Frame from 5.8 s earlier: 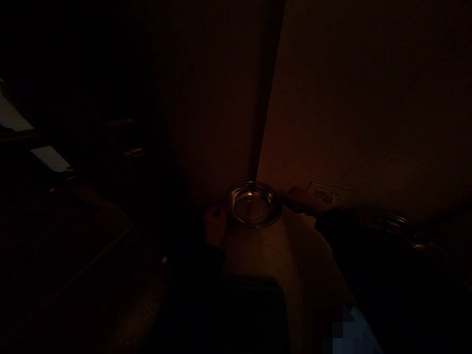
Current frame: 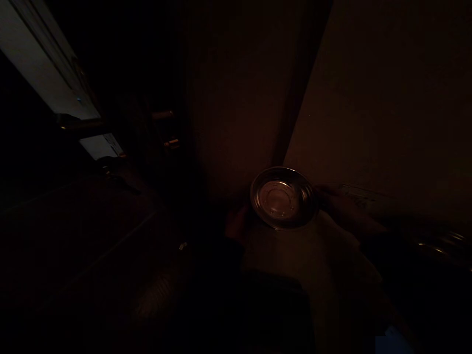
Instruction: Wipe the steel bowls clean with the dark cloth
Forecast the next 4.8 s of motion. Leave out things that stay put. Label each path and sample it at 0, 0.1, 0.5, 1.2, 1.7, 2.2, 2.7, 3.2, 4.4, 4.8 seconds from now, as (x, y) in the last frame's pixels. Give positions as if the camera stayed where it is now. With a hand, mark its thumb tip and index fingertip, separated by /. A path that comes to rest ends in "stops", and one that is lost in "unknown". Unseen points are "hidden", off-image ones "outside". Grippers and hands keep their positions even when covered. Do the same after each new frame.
steel bowl: (282, 198) (285, 196) (286, 191) (300, 198) (346, 233) (372, 263) (374, 269) (384, 272) stops
dark green cloth: (274, 313) (274, 313) (274, 313) (274, 313) (274, 313) (274, 313) (274, 313) (274, 313) (318, 311) (406, 313)
right hand: (311, 191)/(304, 192) (313, 187)/(307, 188) (319, 180)/(311, 181) (350, 196)/(335, 193) (398, 223)/(376, 219) (427, 266)/(404, 260) (428, 277)/(399, 269) (440, 286)/(404, 275) (462, 297)/(426, 276) outside/(446, 277)

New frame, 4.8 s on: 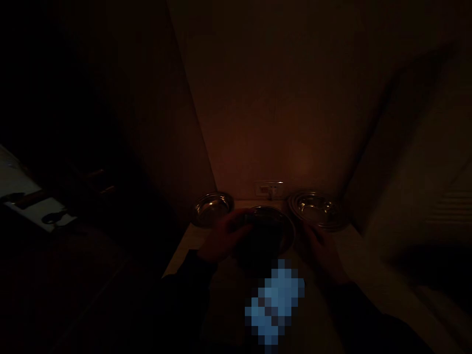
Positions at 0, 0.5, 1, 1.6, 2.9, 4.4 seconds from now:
dark green cloth: (260, 246) (271, 208) (272, 208) (272, 212) (272, 214) (271, 217)
left hand: (253, 225)/(254, 210) (263, 186)/(263, 183) (262, 191)/(264, 188) (261, 197)/(263, 194) (262, 197)/(263, 193) (267, 204)/(267, 196)
right hand: (303, 224)/(297, 219) (279, 189)/(272, 183) (277, 193)/(272, 189) (279, 198)/(273, 197) (280, 199)/(274, 199) (277, 201)/(270, 200)

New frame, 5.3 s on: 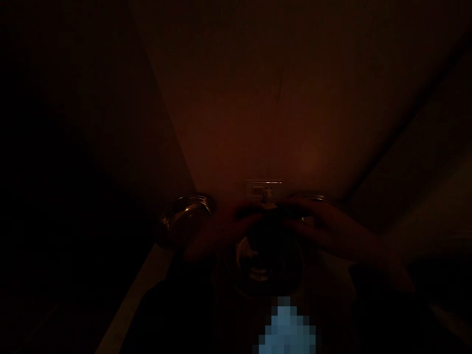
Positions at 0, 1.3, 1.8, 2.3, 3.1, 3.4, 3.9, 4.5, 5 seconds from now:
steel bowl: (267, 260) (267, 260) (267, 260) (260, 256) (252, 260) (252, 260) (257, 262) (263, 261) (259, 259)
dark green cloth: (271, 232) (299, 226) (300, 240) (301, 238) (264, 255) (263, 259) (255, 264) (248, 265) (264, 239)
left hand: (263, 215)/(269, 210) (244, 193)/(248, 193) (223, 229)/(224, 222) (228, 238)/(232, 233) (219, 236)/(231, 226) (219, 236)/(233, 226) (224, 243)/(235, 230) (227, 249)/(234, 238) (223, 241)/(233, 232)
right hand: (284, 221)/(271, 206) (310, 209)/(301, 199) (314, 265)/(302, 228) (315, 229)/(310, 218) (273, 247)/(266, 227) (267, 254)/(263, 240) (262, 274)/(253, 257) (249, 272)/(233, 257) (257, 248)/(249, 232)

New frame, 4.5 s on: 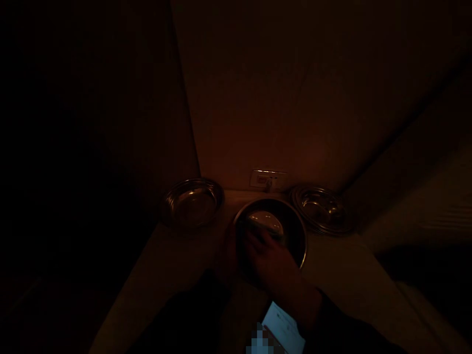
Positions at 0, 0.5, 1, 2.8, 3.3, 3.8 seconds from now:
steel bowl: (270, 242) (268, 239) hidden (264, 234) (262, 234) (266, 236)
dark green cloth: (255, 246) (270, 223) (255, 254) (256, 219) (242, 245) (251, 253)
right hand: (257, 251)/(240, 239) (263, 231)/(255, 217) (260, 265)/(245, 261) (250, 228)/(240, 217) (245, 252)/(234, 248) (243, 232)/(235, 240)

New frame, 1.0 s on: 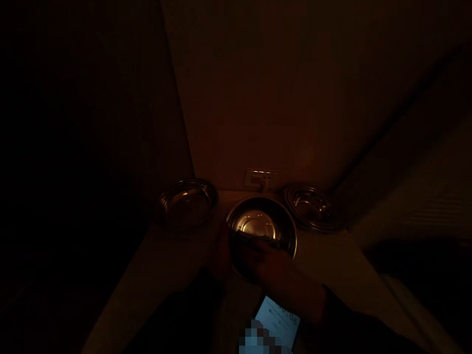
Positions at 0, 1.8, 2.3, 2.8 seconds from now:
dark green cloth: (249, 253) (250, 219) (236, 244) (244, 252)
right hand: (254, 263)/(239, 260) (243, 228)/(234, 217) (239, 251)/(228, 247) (237, 231)/(229, 240)

